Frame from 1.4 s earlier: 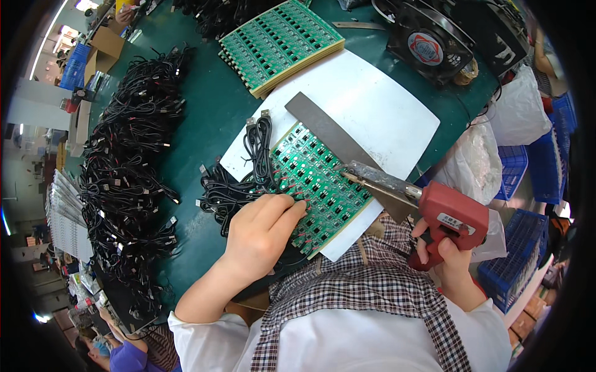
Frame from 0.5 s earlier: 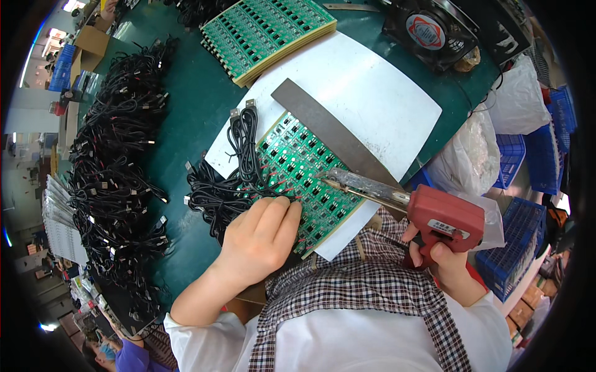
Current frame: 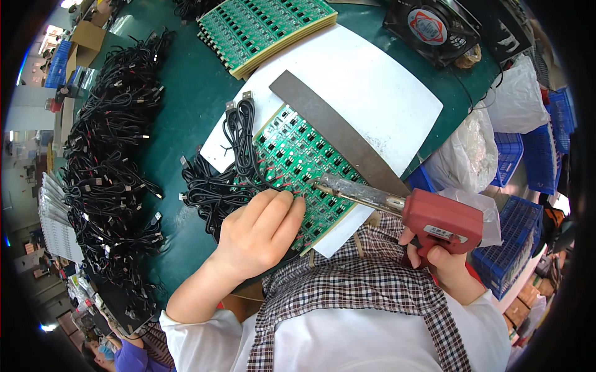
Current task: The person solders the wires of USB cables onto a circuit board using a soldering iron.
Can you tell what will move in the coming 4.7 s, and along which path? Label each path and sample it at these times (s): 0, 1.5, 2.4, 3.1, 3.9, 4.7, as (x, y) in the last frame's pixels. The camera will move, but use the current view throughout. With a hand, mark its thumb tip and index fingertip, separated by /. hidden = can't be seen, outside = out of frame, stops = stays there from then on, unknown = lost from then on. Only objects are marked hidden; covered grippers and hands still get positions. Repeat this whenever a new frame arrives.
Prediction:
red soldering gun: (436, 219) (444, 213) (441, 218) (430, 229) (449, 222) (519, 205)
left hand: (291, 223)/(298, 198) (286, 200)/(293, 191) (296, 202)/(294, 198) (293, 202)/(290, 201) (298, 200)/(295, 196) (293, 218)/(300, 200)
right hand: (432, 253)/(411, 205) (441, 246)/(424, 199) (434, 253)/(414, 200) (413, 268)/(404, 217) (442, 258)/(423, 203) (506, 233)/(505, 177)

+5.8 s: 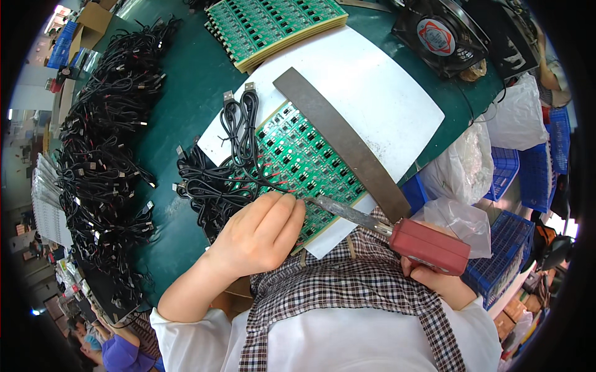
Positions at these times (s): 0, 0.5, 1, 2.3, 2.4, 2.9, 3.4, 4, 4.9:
red soldering gun: (422, 244) (420, 242) (435, 234) (472, 190) (470, 185) (466, 190) (467, 196) (419, 195) (439, 218)
coiled black USB cable: hidden hidden hidden hidden (146, 162) (143, 163) (291, 212) (326, 224) (271, 251)
left hand: (288, 220)/(296, 204) (288, 224)/(300, 201) (288, 220)/(296, 202) (150, 144)/(154, 155) (111, 144)/(113, 154) (95, 136)/(96, 139) (320, 224)/(319, 214) (357, 238)/(357, 227) (292, 206)/(292, 202)
right hand: (399, 279)/(405, 227) (398, 276)/(406, 220) (417, 274)/(414, 213) (467, 210)/(465, 182) (466, 205)/(465, 178) (462, 210)/(463, 180) (424, 236)/(443, 187) (384, 233)/(393, 194) (414, 252)/(417, 210)

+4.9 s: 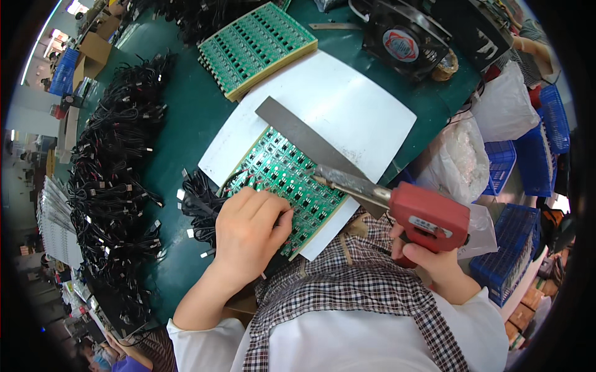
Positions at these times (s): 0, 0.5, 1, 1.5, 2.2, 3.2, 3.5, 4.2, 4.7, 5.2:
red soldering gun: (424, 213) (417, 239) (414, 239) (421, 234) (419, 242) (441, 214) (442, 211) (442, 213) (438, 226) (426, 239)
coiled black USB cable: (270, 260) (219, 258) (219, 259) (218, 260) (222, 262) (258, 252) (258, 252) (258, 252) hidden hidden
coiled black USB cable: hidden hidden hidden hidden hidden (139, 174) (169, 171) (171, 191) (264, 157) (275, 160)
left hand: (285, 214)/(283, 210) (285, 218)/(281, 212) (288, 218)/(283, 214) (288, 218)/(283, 214) (289, 235)/(297, 218) (141, 173)/(130, 175) (169, 180)/(163, 170) (167, 165)/(173, 161) (289, 232)/(299, 211) (295, 237)/(302, 221)
right hand: (403, 248)/(401, 208) (398, 272)/(393, 226) (392, 274)/(390, 225) (403, 270)/(399, 217) (402, 275)/(397, 228) (433, 240)/(429, 204) (433, 238)/(428, 201) (432, 241)/(429, 202) (429, 257)/(419, 213) (412, 272)/(403, 226)

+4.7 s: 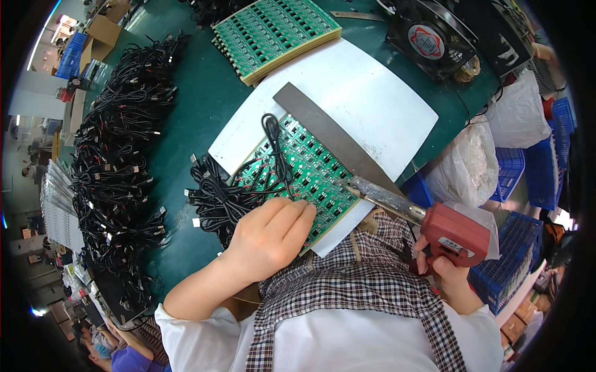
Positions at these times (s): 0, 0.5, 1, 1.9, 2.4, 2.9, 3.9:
red soldering gun: (449, 232) (436, 243) (431, 247) (438, 243) (431, 250) stops
coiled black USB cable: (276, 149) (287, 152) (287, 153) (285, 158) stops
left hand: (299, 228)/(310, 207) (304, 233)/(312, 218) (301, 233)/(312, 214) (304, 233)/(313, 216) (307, 240)/(319, 218) stops
right hand: (438, 263)/(431, 216) (419, 276)/(414, 228) (412, 278)/(412, 234) (424, 277)/(419, 228) (413, 280)/(413, 234) stops

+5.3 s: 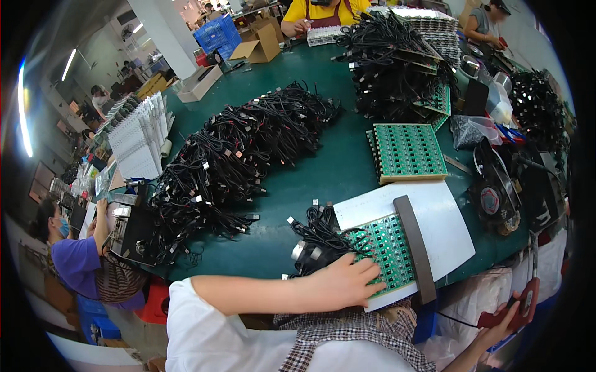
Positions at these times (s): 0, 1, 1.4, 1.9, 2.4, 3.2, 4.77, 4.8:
red soldering gun: (526, 299) (517, 318) (448, 345) (436, 344) (431, 345) (437, 343) (448, 341) (450, 340)
coiled black USB cable: hidden (336, 237) (344, 246) (344, 246) (345, 246) (346, 245) hidden hidden
left hand: (365, 308)/(386, 282) (339, 221)/(353, 219) (356, 299)/(375, 287) (356, 295)/(375, 285) (355, 298)/(376, 286) (358, 296)/(376, 286) (362, 288)/(365, 273) (362, 280)/(362, 265)
right hand: (518, 301)/(528, 295) (506, 320)/(522, 305) (421, 362)/(427, 338) (414, 361)/(422, 331) (408, 360)/(419, 332) (414, 361)/(427, 329) (427, 358)/(436, 330) (430, 357)/(437, 329)

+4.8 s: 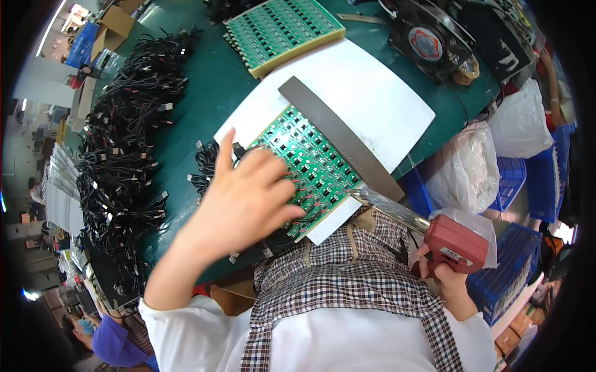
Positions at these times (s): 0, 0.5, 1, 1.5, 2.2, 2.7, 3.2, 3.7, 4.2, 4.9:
red soldering gun: (451, 242) (480, 204) (478, 168) (470, 148) (433, 140) (405, 145) (411, 143) (412, 153) (419, 153) (441, 145)
coiled black USB cable: hidden hidden (143, 106) (199, 88) (206, 124) (206, 124) (208, 124) (205, 124) (205, 125) (209, 128)
left hand: (294, 211)/(282, 193) (276, 267)/(277, 245) (136, 102)/(127, 102) (218, 113)/(227, 97) (261, 156)/(271, 132) (263, 155)/(271, 131) (261, 154)/(272, 132) (264, 155)/(272, 134) (268, 153)/(274, 134) (223, 138)/(207, 138)
right hand: (433, 273)/(428, 227) (470, 228)/(467, 192) (474, 188)/(471, 156) (461, 176)/(454, 133) (418, 181)/(401, 139) (388, 184)/(381, 136) (399, 182)/(387, 135) (399, 190)/(389, 146) (405, 195)/(392, 148) (433, 174)/(423, 136)

